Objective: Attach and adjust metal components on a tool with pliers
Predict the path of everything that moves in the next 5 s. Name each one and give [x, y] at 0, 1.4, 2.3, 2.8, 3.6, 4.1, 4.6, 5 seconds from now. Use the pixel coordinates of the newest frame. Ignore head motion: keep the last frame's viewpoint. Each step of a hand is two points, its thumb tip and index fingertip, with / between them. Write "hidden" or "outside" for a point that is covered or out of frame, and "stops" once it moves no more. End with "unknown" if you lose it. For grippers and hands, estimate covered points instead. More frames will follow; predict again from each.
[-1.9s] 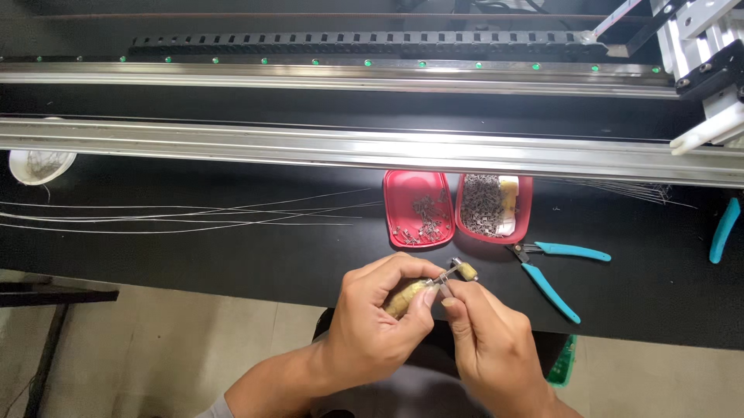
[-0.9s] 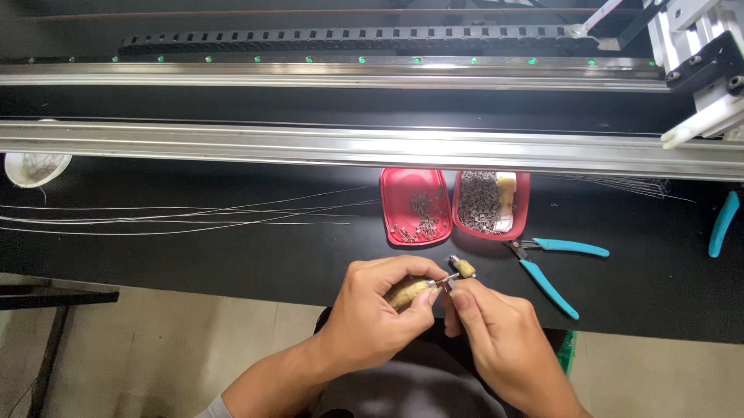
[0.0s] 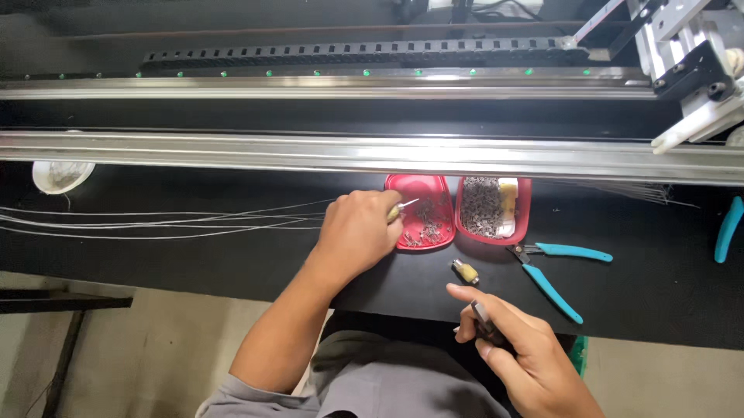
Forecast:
wooden-handled awl tool: [395, 211] [422, 310] [426, 307] [427, 304] [414, 310] [421, 310] [416, 276] [405, 213]
black-handled flat-nose pliers: [484, 320] [525, 288] [468, 306] [462, 304] [456, 310] [464, 309] [485, 301] [487, 311]
left hand: [394, 219]/[384, 221] [454, 308]/[469, 285] [433, 300]/[446, 282] [431, 304]/[442, 285] [431, 306]/[445, 294] [440, 308]/[452, 291] [437, 278]/[453, 261] [400, 223]/[407, 207]
right hand: [486, 344]/[450, 294] [486, 291]/[482, 281] [471, 318]/[457, 282] [466, 317]/[452, 296] [462, 321]/[449, 309] [470, 319]/[456, 318] [490, 311]/[471, 319] [495, 316]/[473, 332]

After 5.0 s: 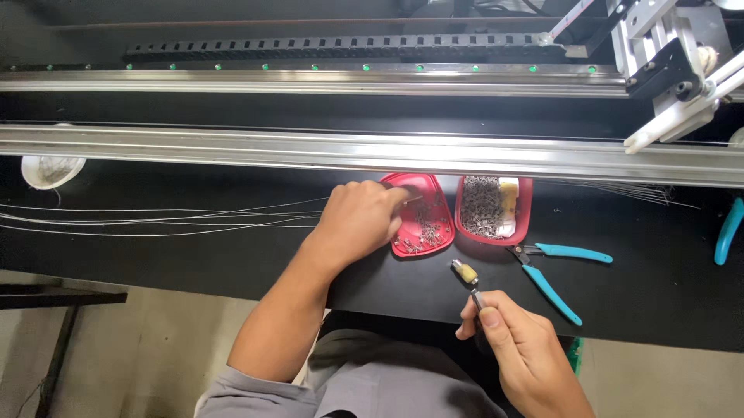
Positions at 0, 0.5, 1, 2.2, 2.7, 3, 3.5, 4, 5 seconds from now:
wooden-handled awl tool: [398, 207] [387, 210] [411, 280] [426, 321] [417, 310] [415, 309] [417, 298] [415, 310] [420, 308]
black-handled flat-nose pliers: [479, 304] [478, 299] [502, 303] [546, 317] [509, 300] [466, 305] [474, 306] [457, 307] [459, 304]
left hand: [393, 216]/[400, 201] [406, 214]/[394, 215] [442, 298]/[437, 300] [457, 323]/[477, 305] [439, 309]/[456, 293] [435, 304]/[451, 291] [430, 297]/[447, 279] [434, 305]/[446, 294] [437, 310]/[452, 295]
right hand: [487, 309]/[465, 325] [474, 307]/[463, 320] [458, 300]/[452, 291] [497, 309]/[498, 303] [475, 323]/[493, 262] [472, 316]/[461, 289] [479, 318]/[457, 306] [462, 317]/[448, 300] [469, 312]/[461, 332]

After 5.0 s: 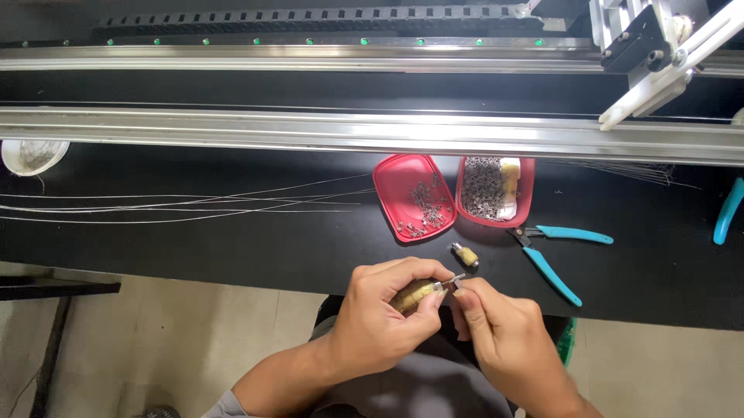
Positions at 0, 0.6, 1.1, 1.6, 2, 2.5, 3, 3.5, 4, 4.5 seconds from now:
wooden-handled awl tool: [416, 294] [412, 286] [444, 239] [399, 194] [395, 192] [392, 188] [418, 270] [425, 302] [416, 287] [414, 291]
black-handled flat-nose pliers: [456, 289] [482, 296] [514, 287] [494, 287] [495, 285] [500, 288] [524, 275] [526, 293] [474, 289] [464, 286]
left hand: [433, 296]/[448, 281] [437, 285]/[448, 272] [457, 244]/[472, 221] [393, 202]/[386, 204] [390, 199]/[386, 199] [396, 195]/[397, 190] [457, 283]/[461, 282] [449, 302]/[468, 283] [436, 282]/[449, 265] [434, 286]/[450, 269]
right hand: [465, 297]/[457, 317] [478, 310]/[460, 267] [504, 297]/[489, 268] [486, 299]/[470, 275] [484, 296]/[469, 275] [478, 292]/[468, 276] [473, 285]/[471, 278] [480, 286]/[477, 282] [482, 301]/[461, 274] [470, 297]/[456, 275]

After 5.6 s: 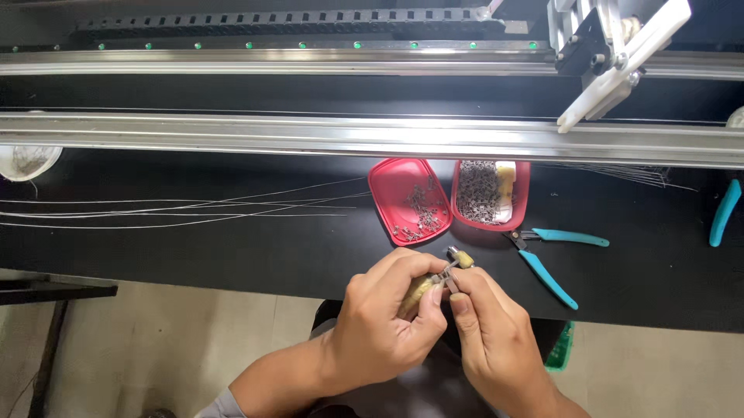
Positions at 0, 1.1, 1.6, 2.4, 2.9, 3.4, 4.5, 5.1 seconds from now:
wooden-handled awl tool: [418, 291] [421, 290] [407, 190] [407, 263] [426, 297] [419, 292] stops
black-handled flat-nose pliers: [453, 289] [462, 289] [483, 295] [512, 273] [527, 292] [478, 291] [457, 293] [464, 290]
left hand: [431, 285]/[439, 266] [435, 294]/[450, 278] [410, 196]/[412, 181] [438, 254]/[441, 250] [452, 297]/[472, 279] [434, 287]/[448, 269] [434, 292]/[448, 282] [436, 296]/[450, 280]
right hand: [459, 298]/[442, 283] [469, 299]/[457, 305] [491, 303]/[472, 312] [466, 269]/[469, 258] [484, 281]/[480, 275] [475, 307]/[464, 274] [462, 304]/[449, 297] [471, 299]/[454, 298]

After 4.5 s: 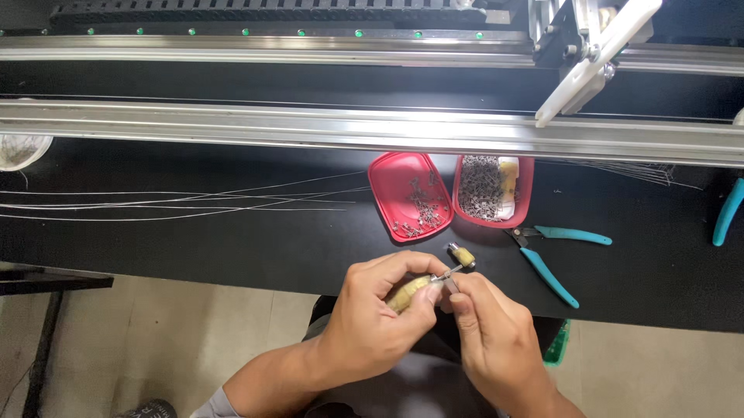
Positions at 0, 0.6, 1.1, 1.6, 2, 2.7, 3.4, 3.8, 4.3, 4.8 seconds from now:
wooden-handled awl tool: [412, 290] [417, 290] [448, 227] [411, 193] [393, 221] [419, 290] [421, 293] [424, 292] [432, 289] [420, 294]
black-handled flat-nose pliers: [453, 289] [461, 287] [485, 282] [481, 288] [511, 281] [531, 271] [509, 271] [466, 291] [464, 289] [459, 290]
left hand: [430, 289]/[445, 278] [433, 292]/[447, 276] [453, 229]/[474, 204] [417, 195]/[408, 196] [424, 206]/[427, 212] [448, 285]/[468, 253] [444, 294]/[465, 275] [436, 288]/[452, 266] [435, 285]/[450, 269] [439, 291]/[452, 276]
right hand: [458, 301]/[445, 293] [468, 296]/[451, 295] [493, 292]/[470, 300] [490, 295]/[466, 302] [475, 278]/[478, 283] [493, 267]/[488, 261] [483, 302]/[483, 253] [473, 303]/[458, 275] [472, 304]/[454, 287] [464, 300]/[452, 290]

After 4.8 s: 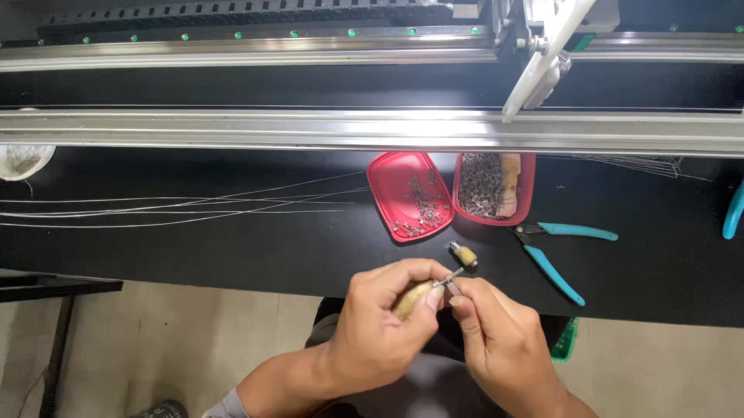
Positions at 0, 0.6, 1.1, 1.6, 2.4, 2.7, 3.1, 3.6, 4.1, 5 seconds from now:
wooden-handled awl tool: [415, 297] [418, 295] [446, 226] [402, 193] [425, 306] [431, 308] [419, 293] [433, 298] [425, 302] [419, 293]
black-handled flat-nose pliers: [456, 291] [463, 289] [482, 291] [479, 295] [549, 287] [531, 295] [479, 287] [466, 292] [460, 295] [465, 286]
left hand: [434, 294]/[447, 278] [436, 296]/[450, 279] [446, 227]/[471, 189] [410, 193]/[403, 197] [457, 307]/[469, 274] [452, 309]/[471, 287] [433, 288]/[446, 270] [432, 293]/[452, 277] [439, 298]/[446, 279] [439, 294]/[454, 278]
right hand: [461, 302]/[449, 292] [470, 298]/[453, 305] [478, 302]/[473, 312] [462, 303]/[467, 312] [505, 284]/[507, 280] [486, 291]/[488, 286] [475, 307]/[464, 274] [471, 307]/[455, 292] [467, 308]/[451, 294] [472, 296]/[458, 305]

